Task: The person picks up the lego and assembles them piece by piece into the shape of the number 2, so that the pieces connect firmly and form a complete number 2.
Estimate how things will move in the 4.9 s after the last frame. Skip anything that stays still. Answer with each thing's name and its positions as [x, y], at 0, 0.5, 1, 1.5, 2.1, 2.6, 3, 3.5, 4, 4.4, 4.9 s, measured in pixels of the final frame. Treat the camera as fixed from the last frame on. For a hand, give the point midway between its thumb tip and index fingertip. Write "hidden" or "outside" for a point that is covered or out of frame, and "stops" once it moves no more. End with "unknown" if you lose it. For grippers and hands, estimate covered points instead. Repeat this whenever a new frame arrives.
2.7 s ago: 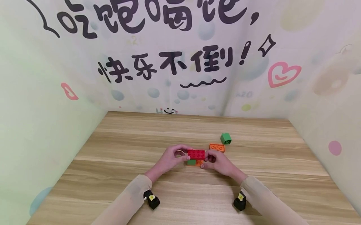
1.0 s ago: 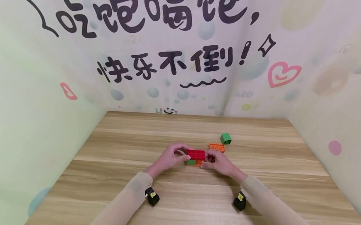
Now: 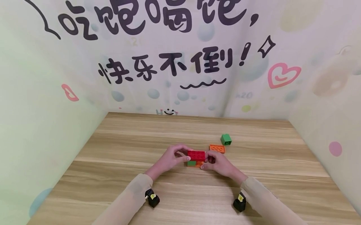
right hand: [202, 165] [202, 164] [202, 164] [205, 151] [216, 135] [223, 135] [223, 138] [225, 139] [228, 141] stops

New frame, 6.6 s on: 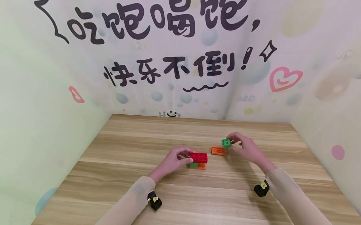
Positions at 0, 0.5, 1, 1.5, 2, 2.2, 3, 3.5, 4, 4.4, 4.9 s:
green square lego brick: [227, 144] [223, 146] [218, 146] [214, 148] [210, 150] [208, 151] [205, 152] stops
right hand: [227, 144] [222, 145] [217, 146] [214, 147] [209, 149] [207, 150] stops

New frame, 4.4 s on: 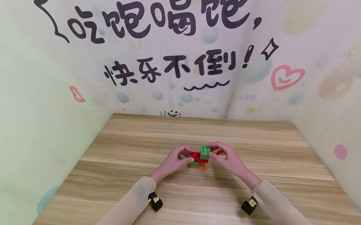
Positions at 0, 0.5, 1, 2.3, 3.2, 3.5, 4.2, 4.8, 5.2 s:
right hand: [206, 150] [206, 152] [206, 153] [206, 151] [206, 151] [206, 151] [206, 150] [206, 150] [215, 144]

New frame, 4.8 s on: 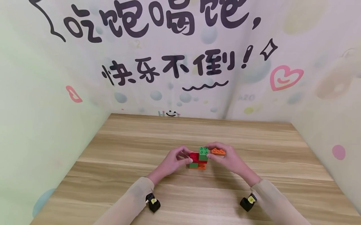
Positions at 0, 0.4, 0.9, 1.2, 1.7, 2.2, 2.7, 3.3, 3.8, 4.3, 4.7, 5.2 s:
right hand: [205, 151] [214, 144] [221, 145] [222, 148] [222, 150] [222, 152] [223, 149] [224, 147] [220, 148] [217, 150] [217, 151] [221, 146]

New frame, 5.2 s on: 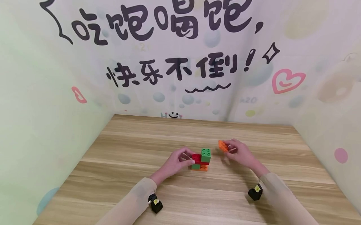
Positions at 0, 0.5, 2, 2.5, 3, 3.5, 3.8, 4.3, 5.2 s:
flat orange lego plate: [223, 147] [223, 144] [214, 137] [209, 138] [207, 140] [205, 143] [204, 144] [203, 147] [203, 147]
right hand: [223, 148] [224, 146] [216, 139] [212, 140] [211, 142] [208, 143] [207, 145] [206, 147] [206, 149]

